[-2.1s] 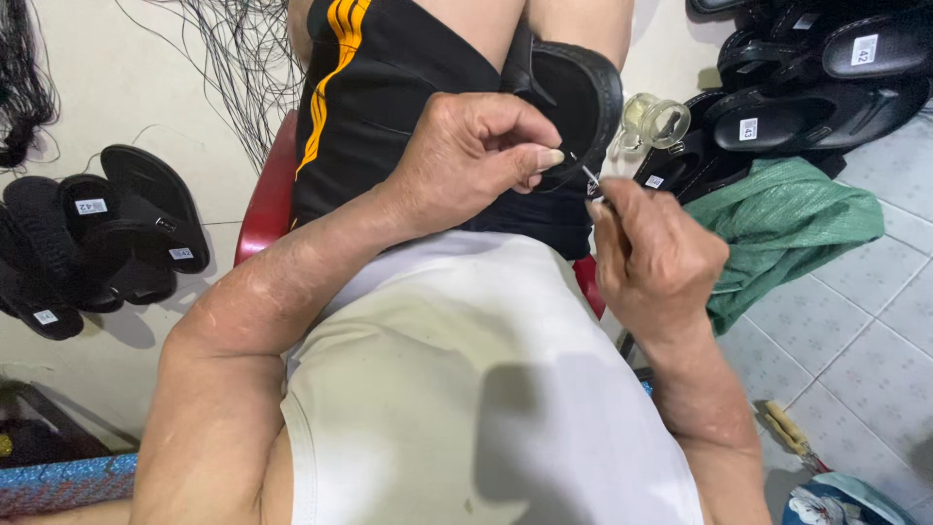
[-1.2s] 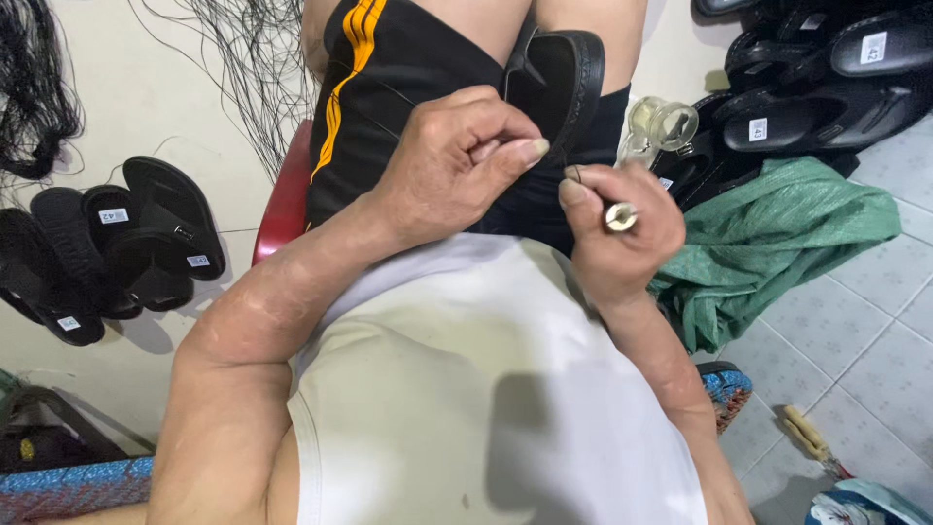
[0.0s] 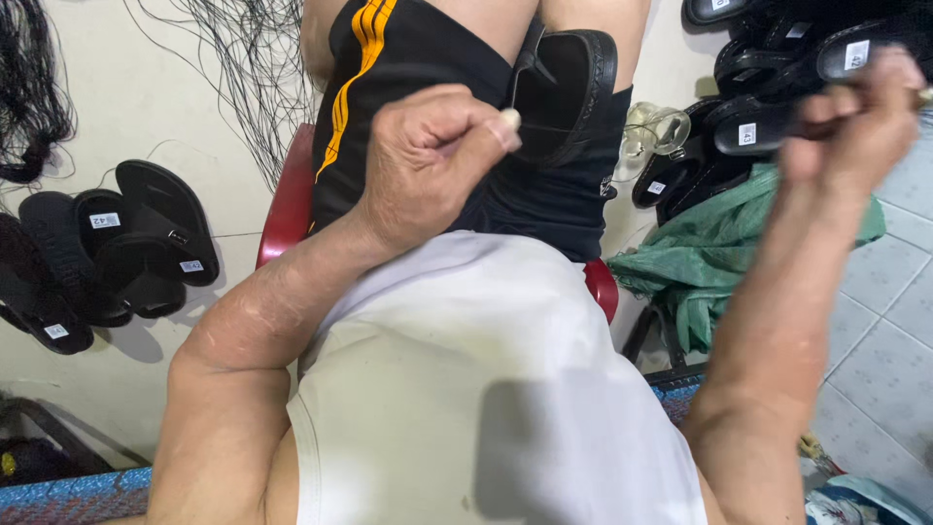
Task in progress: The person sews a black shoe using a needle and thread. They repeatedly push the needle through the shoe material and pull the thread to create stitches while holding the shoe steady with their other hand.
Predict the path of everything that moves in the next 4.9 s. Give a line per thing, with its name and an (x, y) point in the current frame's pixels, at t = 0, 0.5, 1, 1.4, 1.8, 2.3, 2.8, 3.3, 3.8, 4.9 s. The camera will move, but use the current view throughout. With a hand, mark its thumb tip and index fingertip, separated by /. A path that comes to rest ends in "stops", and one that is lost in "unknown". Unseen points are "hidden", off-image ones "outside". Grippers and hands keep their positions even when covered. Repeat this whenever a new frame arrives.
black sandal: (563, 93) (563, 93) (587, 93) (582, 78) (560, 85) (560, 85) (581, 93) (579, 87) (582, 98) (595, 78)
brass-capped stitching awl: (872, 105) (807, 131) (699, 175) (704, 142) (716, 197) (616, 175) (623, 161) (618, 135) (619, 161) (644, 263)
black sewing thread: (561, 128) (440, 146) (624, 151) (609, 133) (627, 150) (470, 118) (430, 100) (430, 100) (431, 101) (597, 181)
left hand: (508, 116)/(506, 149) (406, 44)/outside (516, 66)/(535, 97) (587, 24)/(536, 65) (594, 156)/(606, 133) outside (590, 145)/(585, 88) (589, 140)/(583, 75) (572, 159)/(552, 155) (582, 133)/(576, 99)
right hand: (881, 62)/(888, 75) (853, 174)/(844, 194) (669, 167)/(643, 167) (648, 151)/(659, 181) (656, 189)/(652, 205) (604, 188)/(619, 176) (633, 162)/(620, 161) (613, 120)/(600, 132) (613, 154)/(617, 151) (630, 262)/(638, 249)

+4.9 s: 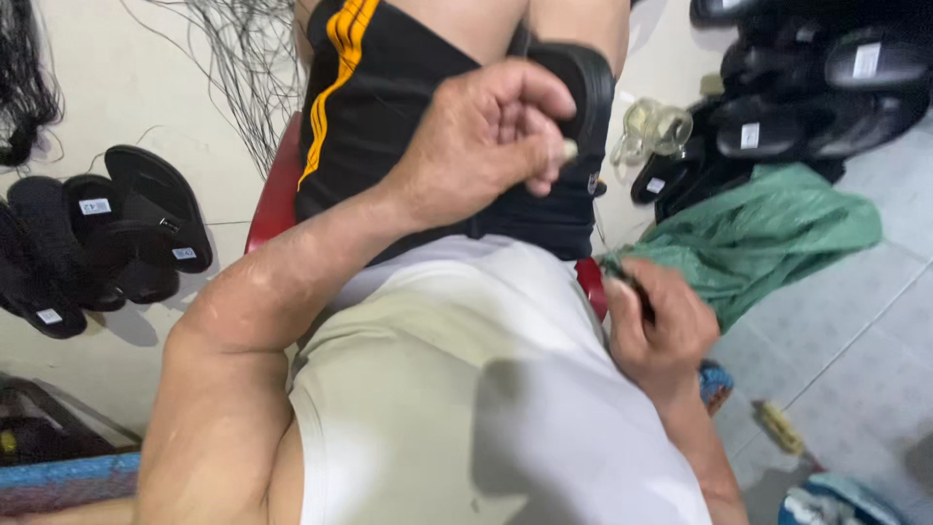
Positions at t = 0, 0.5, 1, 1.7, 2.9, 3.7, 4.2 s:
black sandal: (580, 102) (552, 109) (552, 109) (552, 109) (570, 106) (643, 191) (612, 188)
brass-capped stitching awl: (627, 283) (639, 226) (709, 219) hidden (666, 172) (694, 222) (712, 248)
black sewing thread: (580, 204) (568, 172) (547, 160) (525, 129) (588, 160) (687, 183) (649, 194)
left hand: (566, 156)/(561, 122) (548, 167)/(536, 163) (530, 178)/(517, 180) (463, 102)/(433, 147) (567, 41)/(534, 95) (661, 150)/(636, 174) (604, 173)/(614, 174)
right hand: (613, 281)/(622, 269) (584, 209)/(597, 195) (658, 229)/(632, 191) outside (620, 161)/(620, 198) (655, 175)/(644, 213) (658, 202)/(637, 226)

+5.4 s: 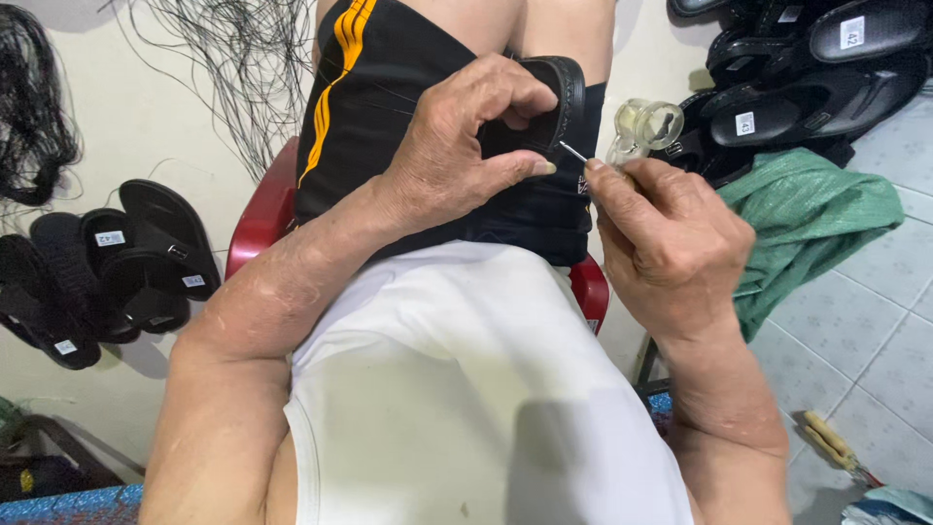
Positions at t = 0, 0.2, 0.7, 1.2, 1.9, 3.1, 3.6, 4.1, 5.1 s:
black sandal: (548, 114) (554, 112) (542, 99) (551, 103) (549, 98) (527, 109) stops
brass-capped stitching awl: (601, 172) (621, 169) (576, 139) (588, 162) (650, 250) (599, 195) (616, 199) (628, 202) (650, 183)
black sewing thread: (391, 105) (391, 105) (452, 96) (517, 86) (580, 179) (512, 163) (484, 141) hidden hidden
left hand: (558, 162)/(547, 112) (564, 158)/(556, 104) (553, 155)/(544, 91) (501, 105)/(522, 97) (547, 136)/(539, 125) (518, 177)/(516, 194) (401, 70)/(362, 128) (509, 191)/(508, 167) (458, 123)/(460, 107)
right hand: (614, 175)/(591, 169) (626, 157)/(599, 163) (566, 129)/(575, 145) (579, 159)/(585, 153) (636, 239)/(640, 233) (530, 187)/(522, 174) (900, 118)/(900, 116) (591, 185)/(576, 165) (639, 192)/(607, 157)

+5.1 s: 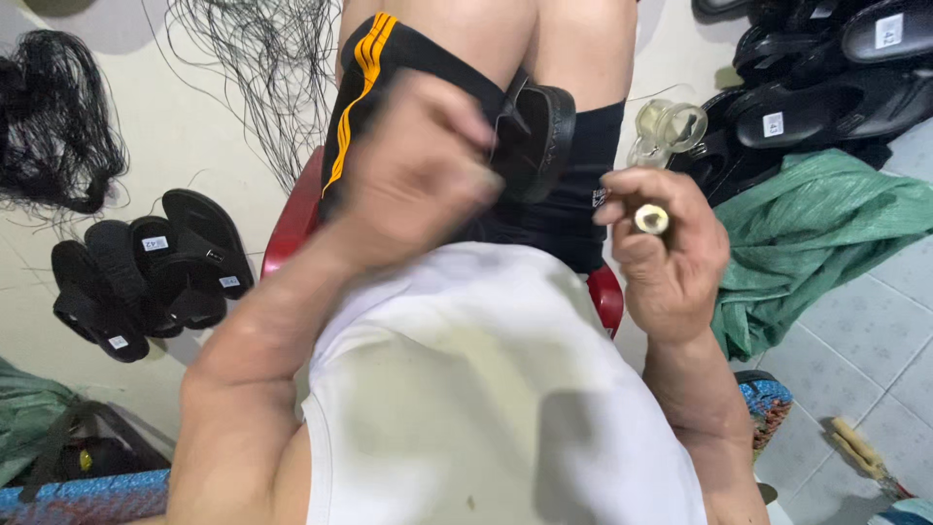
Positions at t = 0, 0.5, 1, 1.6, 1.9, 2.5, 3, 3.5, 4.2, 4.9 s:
black sandal: (534, 137) (534, 137) (559, 136) (549, 137) (549, 137) (565, 140) (543, 137) stops
brass-capped stitching awl: (650, 219) (587, 197) (619, 184) (594, 183) (594, 185) (671, 282) (621, 228) (641, 245) (693, 250) (647, 264)
black sewing thread: hidden (507, 169) (465, 148) (414, 123) (532, 114) (583, 199) (574, 193) (563, 181) (575, 189) (514, 183)
left hand: (467, 161)/(469, 145) (498, 175)/(485, 121) (572, 177)/(555, 129) (531, 184)/(512, 189) (521, 137)/(542, 124) (562, 172)/(553, 161) (538, 165)/(542, 169) (506, 114)/(509, 140) (539, 140)/(539, 156) (512, 192)/(500, 215)
right hand: (636, 232)/(611, 188) (582, 204)/(581, 195) (609, 170)/(596, 175) (586, 180)/(595, 172) (586, 182)/(596, 174) (651, 267)/(663, 264) (560, 216)/(570, 212) (590, 223)/(607, 216) (624, 236)/(628, 239) (562, 224)/(557, 206)

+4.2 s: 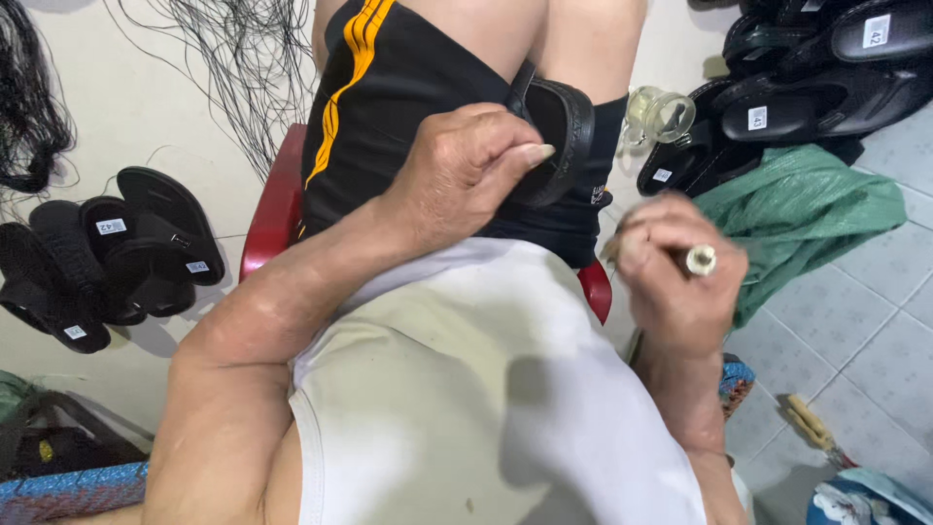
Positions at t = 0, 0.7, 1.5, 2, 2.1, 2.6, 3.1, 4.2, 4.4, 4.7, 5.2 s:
black sandal: (554, 128) (554, 128) (554, 128) (554, 128) (554, 128) (554, 128) (542, 143) (554, 131) (541, 125) (541, 125) (550, 149)
brass-capped stitching awl: (697, 261) (658, 282) (692, 252) (869, 67) (904, 96) (653, 212) (694, 168) (670, 238) (671, 287) (644, 252) (585, 238)
black sewing thread: (580, 195) (519, 193) (548, 220) (516, 159) (460, 133) (515, 146) (611, 170) (597, 206) (621, 231) (433, 138) (399, 170)
left hand: (547, 145)/(544, 160) (521, 204)/(505, 226) (531, 224)/(494, 259) (433, 137)/(400, 193) (314, 80)/(279, 146) (515, 212)/(507, 174) (539, 98)/(519, 143) (567, 170)/(559, 175) (577, 236)/(554, 213) (195, 16)/(184, 69) (545, 227)/(546, 188)
right hand: (628, 245)/(631, 247) (571, 237)/(565, 218) (595, 240)/(578, 215) (845, 32)/(858, 48) (899, 69)/(907, 79) (623, 198)/(606, 177) (647, 179)/(642, 210) (629, 192)/(600, 202) (630, 243)/(611, 262) (643, 267)/(646, 221) (575, 239)/(579, 238)

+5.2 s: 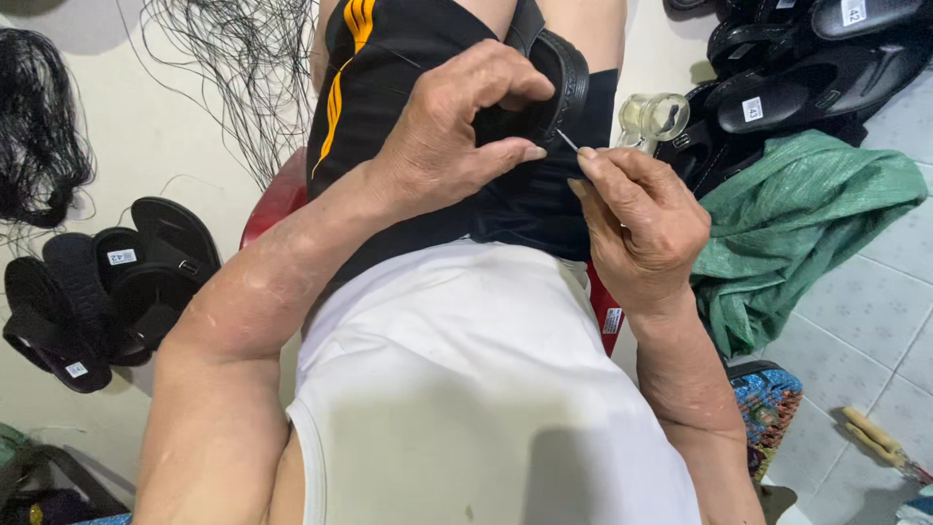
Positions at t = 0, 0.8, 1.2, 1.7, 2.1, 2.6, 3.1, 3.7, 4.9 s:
brass-capped stitching awl: (592, 163) (589, 122) (592, 150) (589, 150) (590, 154) (616, 243) (612, 222) (631, 227) (676, 169)
black sewing thread: (408, 61) (408, 61) (400, 92) (424, 69) (545, 100) (580, 171) (557, 150) (553, 144) (549, 142)
left hand: (549, 148)/(546, 92) (565, 140)/(557, 81) (554, 151)/(534, 149) (553, 151)/(543, 154) (540, 108)/(543, 96) (560, 139)/(551, 128) (534, 122)/(525, 137) (520, 77)/(509, 112) (536, 159)/(512, 173)
right hand: (582, 171)/(586, 159) (579, 112)/(575, 128) (586, 147)/(590, 142) (581, 148)/(589, 142) (580, 152)/(588, 147) (606, 231)/(609, 228) (568, 187)/(581, 182) (564, 199)/(597, 172) (594, 183)/(576, 154)

